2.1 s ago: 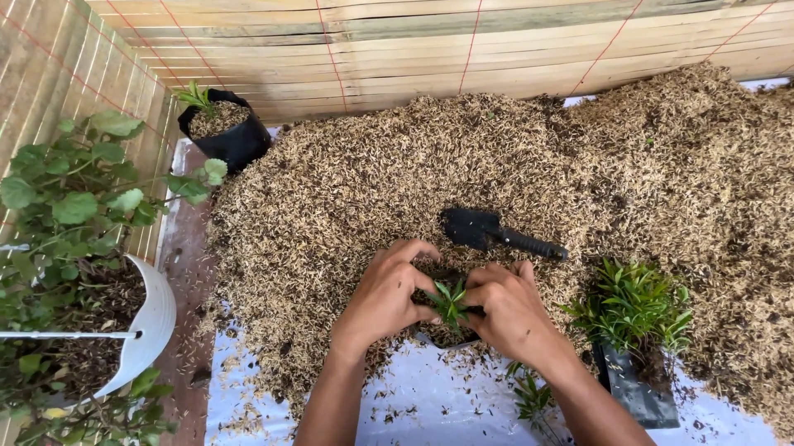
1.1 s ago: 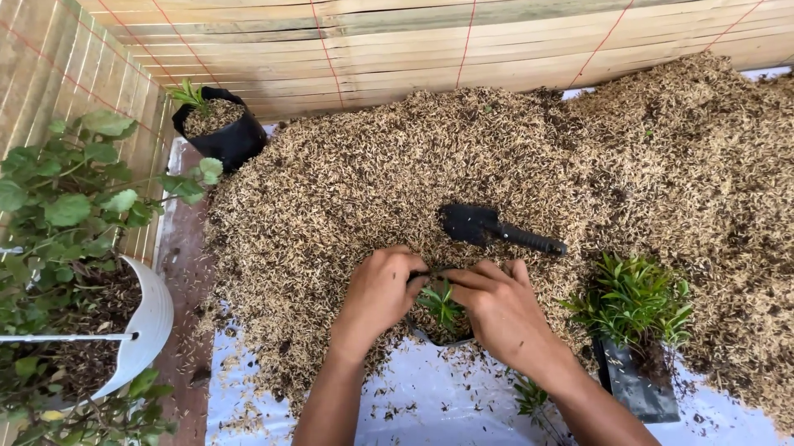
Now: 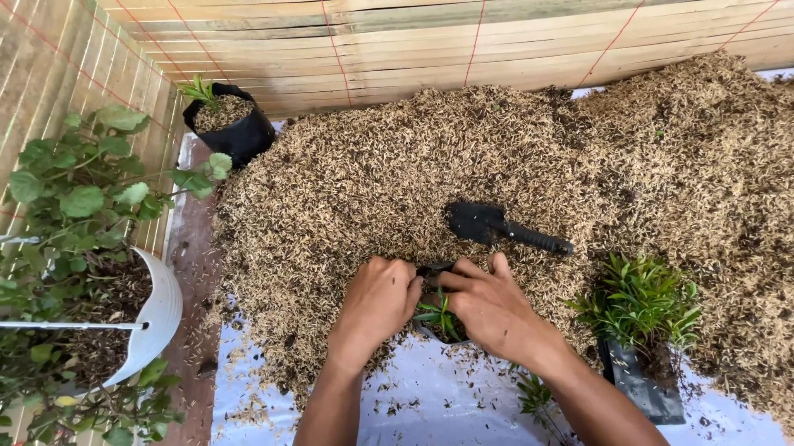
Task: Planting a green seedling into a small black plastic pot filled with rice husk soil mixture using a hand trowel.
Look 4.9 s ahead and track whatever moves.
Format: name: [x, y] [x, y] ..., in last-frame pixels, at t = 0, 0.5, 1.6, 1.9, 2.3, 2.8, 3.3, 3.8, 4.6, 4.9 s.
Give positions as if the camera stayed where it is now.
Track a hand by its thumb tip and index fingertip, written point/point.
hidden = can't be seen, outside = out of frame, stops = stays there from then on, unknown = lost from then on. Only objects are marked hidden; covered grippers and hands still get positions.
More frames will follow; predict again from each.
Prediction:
black hand trowel: [501, 227] [501, 227] [501, 227] [501, 227] [501, 227] [501, 228] [499, 220] [468, 224] [533, 279] [540, 257]
left hand: [412, 292]/[412, 307] [430, 336]/[438, 340] [445, 349]/[439, 323] [450, 350]/[444, 324] [455, 355]/[455, 329] [419, 286]/[422, 289] [399, 257]/[410, 265] [398, 255]/[404, 241] [428, 304]/[433, 296] [429, 299]/[433, 293]
right hand: [462, 308]/[445, 322] [470, 339]/[471, 341] [498, 321]/[479, 314] [491, 318]/[480, 318] [488, 339]/[461, 328] [525, 239]/[524, 226] [514, 240]/[519, 229] [493, 241]/[495, 230] [540, 282]/[578, 279] [547, 250]/[579, 259]

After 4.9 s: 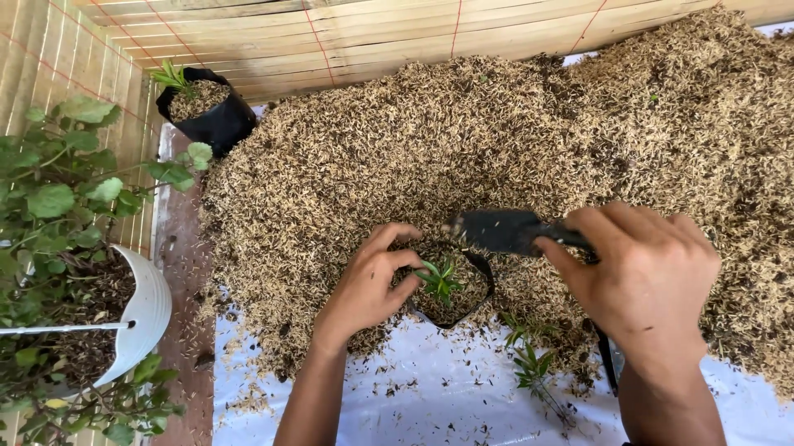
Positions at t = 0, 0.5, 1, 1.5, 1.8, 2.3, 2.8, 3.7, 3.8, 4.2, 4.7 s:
black hand trowel: [531, 233] [491, 219] [489, 219] [487, 214] [513, 184] [490, 203] [487, 212] [451, 206] [458, 201] [496, 206] [529, 249]
left hand: [421, 281]/[425, 274] [418, 293]/[427, 285] [429, 305]/[430, 294] [418, 282]/[426, 274] [420, 281]/[430, 265] [421, 281]/[429, 267] [422, 281]/[431, 269] [393, 245]/[402, 252] [392, 245]/[403, 247] [406, 257]/[414, 251] [418, 275]/[421, 269]
right hand: [539, 225]/[572, 233] [502, 234]/[493, 229] [471, 297]/[456, 292] [524, 246]/[513, 215] [530, 192]/[544, 187] [506, 220]/[511, 205] [501, 223]/[508, 219] [464, 215]/[474, 217] [469, 209]/[480, 216] [513, 214]/[520, 221] [543, 258]/[547, 253]

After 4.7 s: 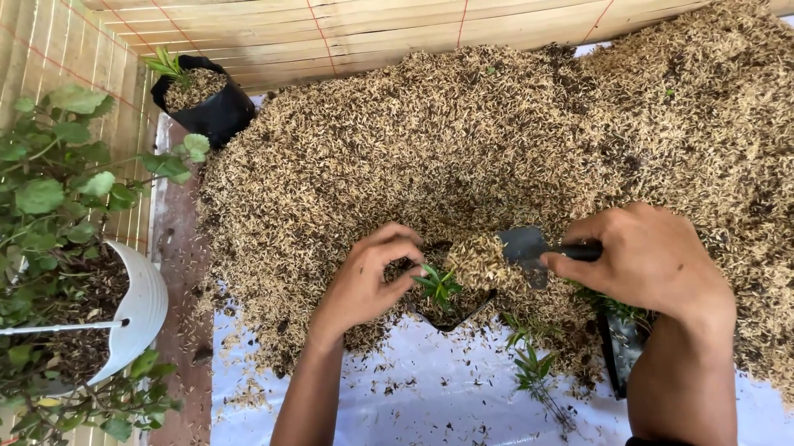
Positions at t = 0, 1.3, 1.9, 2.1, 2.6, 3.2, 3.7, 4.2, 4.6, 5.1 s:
black hand trowel: [533, 253] [480, 209] [480, 217] [480, 217] [481, 219] [466, 201] [406, 197] [428, 191] [497, 211] [500, 224]
left hand: [418, 276]/[421, 270] [421, 299]/[426, 289] [425, 301]/[428, 286] [426, 308]/[429, 295] [424, 305]/[427, 291] [385, 247]/[400, 239] [363, 239]/[369, 230] [374, 236]/[380, 229] [412, 246]/[417, 243] [404, 257]/[418, 247]
right hand: [548, 262]/[552, 256] [495, 220]/[503, 215] [478, 290]/[468, 281] [488, 261]/[474, 254] [499, 246]/[485, 232] [487, 218]/[498, 209] [418, 203]/[433, 205] [447, 195]/[459, 202] [515, 218]/[531, 222] [513, 222]/[530, 216]

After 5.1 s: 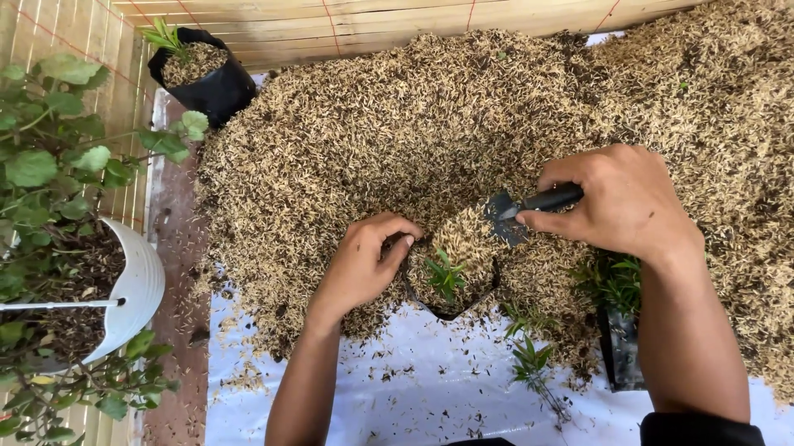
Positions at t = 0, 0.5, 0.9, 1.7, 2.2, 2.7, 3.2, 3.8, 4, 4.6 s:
black hand trowel: [509, 214] [525, 158] [486, 203] [490, 203] [490, 203] [490, 203] [490, 203] [490, 203] [490, 203] [483, 202]
left hand: [408, 245]/[423, 236] [419, 254]/[421, 248] [432, 292]/[441, 283] [427, 300]/[427, 289] [424, 297]/[426, 277] [422, 292]/[420, 272] [427, 307]/[429, 301] [414, 271]/[411, 260] [410, 255]/[414, 249] [405, 252]/[415, 253]
right hand: [522, 213]/[540, 207] [549, 155]/[569, 162] [505, 214]/[492, 213] [487, 296]/[471, 286] [463, 298]/[458, 269] [484, 288]/[480, 273] [483, 306]/[468, 311] [488, 288]/[476, 293] [471, 258]/[432, 262] [508, 216]/[480, 211]

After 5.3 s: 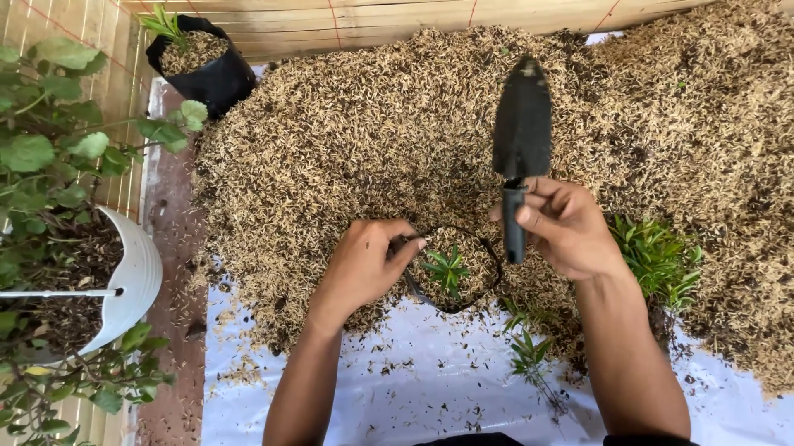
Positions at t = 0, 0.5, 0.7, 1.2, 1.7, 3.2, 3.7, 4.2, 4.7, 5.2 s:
black hand trowel: [519, 155] [502, 209] [490, 217] [468, 216] [442, 228] [475, 276] [483, 287] [543, 274] [518, 275] [579, 255]
left hand: [414, 247]/[421, 250] [412, 246]/[419, 247] [412, 246]/[419, 248] [411, 246]/[416, 248] [403, 256]/[407, 263] [407, 302]/[423, 298] [427, 311]/[434, 305] [437, 321]/[443, 307] [446, 314]/[446, 314] [436, 266]/[436, 272]
right hand: [515, 210]/[503, 200] [484, 251]/[484, 236] [467, 250]/[466, 238] [442, 237]/[442, 230] [429, 255]/[419, 244] [439, 289]/[436, 281] [448, 314]/[449, 277] [486, 306]/[490, 270] [474, 281]/[475, 271] [515, 266]/[519, 252]

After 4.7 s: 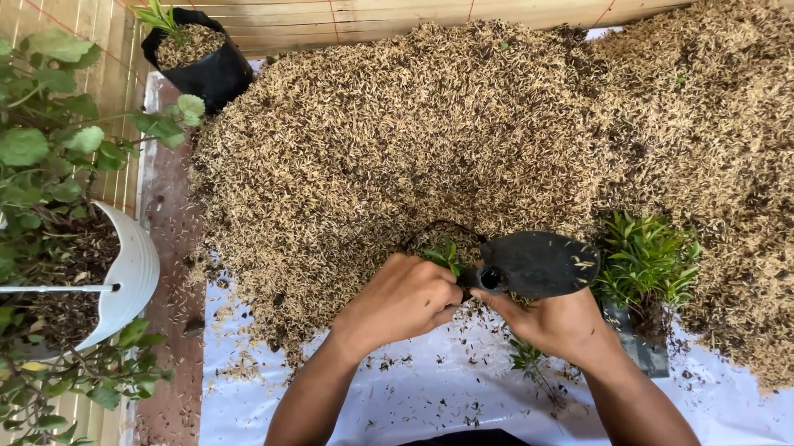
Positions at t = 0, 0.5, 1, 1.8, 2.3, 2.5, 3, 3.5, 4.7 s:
black hand trowel: [516, 270] [577, 250] [521, 255] [516, 250] [504, 231] [503, 229] [516, 265] [508, 261] [478, 217]
left hand: [445, 310]/[444, 310] [435, 262]/[434, 268] [423, 240]/[420, 224] [417, 236]/[424, 236] stops
right hand: [472, 277]/[473, 267] [514, 261]/[518, 248] [481, 265]/[491, 259] [471, 256]/[484, 255] [466, 248]/[471, 245] [466, 251]/[472, 244] [462, 284]/[466, 266] [458, 270]/[471, 275] [452, 258]/[449, 232]

